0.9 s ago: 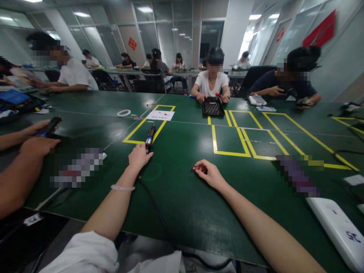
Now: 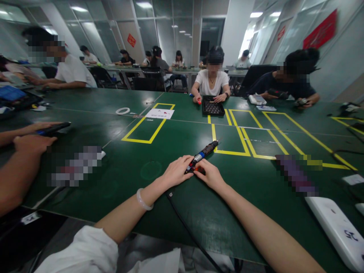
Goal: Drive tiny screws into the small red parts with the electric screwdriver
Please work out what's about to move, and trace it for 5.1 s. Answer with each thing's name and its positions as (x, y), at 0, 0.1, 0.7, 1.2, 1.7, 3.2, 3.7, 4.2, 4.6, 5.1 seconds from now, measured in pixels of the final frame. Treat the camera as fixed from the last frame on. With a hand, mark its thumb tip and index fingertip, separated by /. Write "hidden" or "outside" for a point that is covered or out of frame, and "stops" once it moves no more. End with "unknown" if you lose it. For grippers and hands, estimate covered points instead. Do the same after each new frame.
black and blue electric screwdriver: (200, 157) (200, 157) (200, 157) (198, 154) (153, 139) (129, 139) stops
small red part: (195, 171) (195, 171) (192, 167) (190, 164) hidden (187, 164) (193, 171) stops
left hand: (192, 174)/(195, 159) (192, 173)/(195, 159) (195, 173)/(196, 159) (191, 169)/(193, 155) (152, 149)/(148, 142) (190, 168)/(195, 160) (194, 175)/(194, 169) stops

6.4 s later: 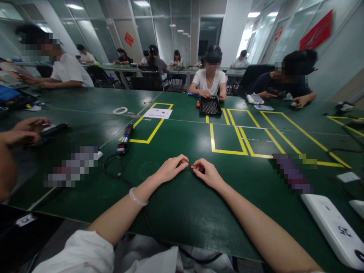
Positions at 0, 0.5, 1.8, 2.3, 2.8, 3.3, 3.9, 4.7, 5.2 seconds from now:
black and blue electric screwdriver: (125, 139) (126, 135) (193, 151) (197, 155) (197, 154) (174, 142) (128, 139) stops
small red part: (193, 168) (192, 168) (194, 166) (192, 168) hidden hidden hidden (147, 143) (192, 161)
left hand: (188, 164)/(188, 163) (138, 146)/(128, 139) (186, 169)/(188, 156) (191, 175)/(193, 158) (194, 170)/(194, 155) (172, 154)/(169, 143) (129, 149)/(122, 143) (155, 143)/(154, 142) (194, 165)/(194, 163)

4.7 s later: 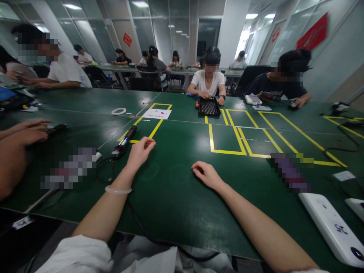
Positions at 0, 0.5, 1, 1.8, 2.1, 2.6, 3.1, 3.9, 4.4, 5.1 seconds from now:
small red part: (146, 144) (191, 161) (191, 168) stops
left hand: (154, 143)/(153, 143) (193, 165)/(193, 163) (192, 168)/(193, 165) stops
right hand: (195, 170)/(193, 171) (195, 170)/(192, 161) (194, 172)/(192, 168) (194, 169)/(193, 165) (194, 168)/(194, 168) (194, 170)/(194, 166) (194, 170)/(194, 168) stops

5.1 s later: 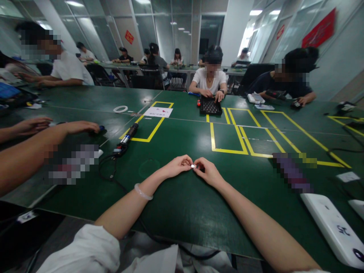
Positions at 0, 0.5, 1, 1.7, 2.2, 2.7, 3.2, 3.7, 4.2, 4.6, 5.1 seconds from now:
black and blue electric screwdriver: (126, 139) (126, 139) (126, 139) (126, 139) (126, 139) (127, 135) (130, 137) (165, 140) (197, 152) stops
left hand: (193, 168)/(192, 166) (193, 168)/(192, 166) (193, 168)/(193, 166) (193, 169)/(193, 165) (193, 168)/(193, 165) (146, 143)/(140, 137) (136, 149)/(127, 144) (167, 154)/(162, 145) (192, 170)/(194, 154) (193, 170)/(194, 154) (194, 167)/(194, 152)

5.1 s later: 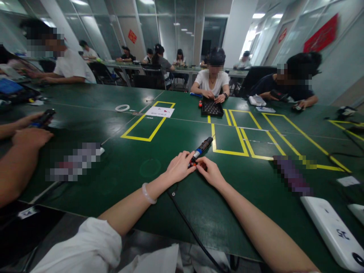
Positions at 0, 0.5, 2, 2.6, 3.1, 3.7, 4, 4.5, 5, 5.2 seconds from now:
black and blue electric screwdriver: (200, 152) (171, 138) (131, 138) (131, 138) (131, 138) (131, 138) (131, 138) (131, 137) (152, 138) (173, 144)
small red part: hidden hidden (187, 158) (194, 166) stops
left hand: (195, 167)/(195, 152) (168, 150)/(164, 140) (186, 161)/(189, 157) (192, 164)/(193, 165) (193, 170)/(192, 166) (192, 169)/(193, 166) (177, 153)/(177, 149) (135, 149)/(126, 144) (157, 151)/(149, 145) (174, 157)/(169, 147)

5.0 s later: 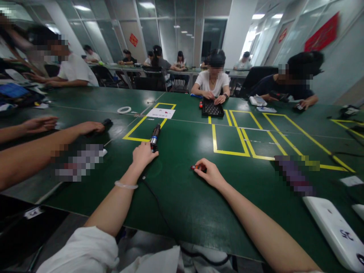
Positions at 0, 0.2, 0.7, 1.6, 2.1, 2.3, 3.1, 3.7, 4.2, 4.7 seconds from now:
black and blue electric screwdriver: (154, 140) (174, 144) (200, 156) (200, 154) (172, 141) (145, 138) (130, 136) stops
small red part: (194, 168) (194, 168) (194, 169) hidden hidden hidden hidden hidden hidden (126, 146)
left hand: (158, 152)/(151, 146) (175, 158)/(171, 148) (192, 173)/(196, 159) (195, 170)/(195, 156) (167, 154)/(165, 144) (145, 148)/(140, 141) (131, 147)/(124, 144) stops

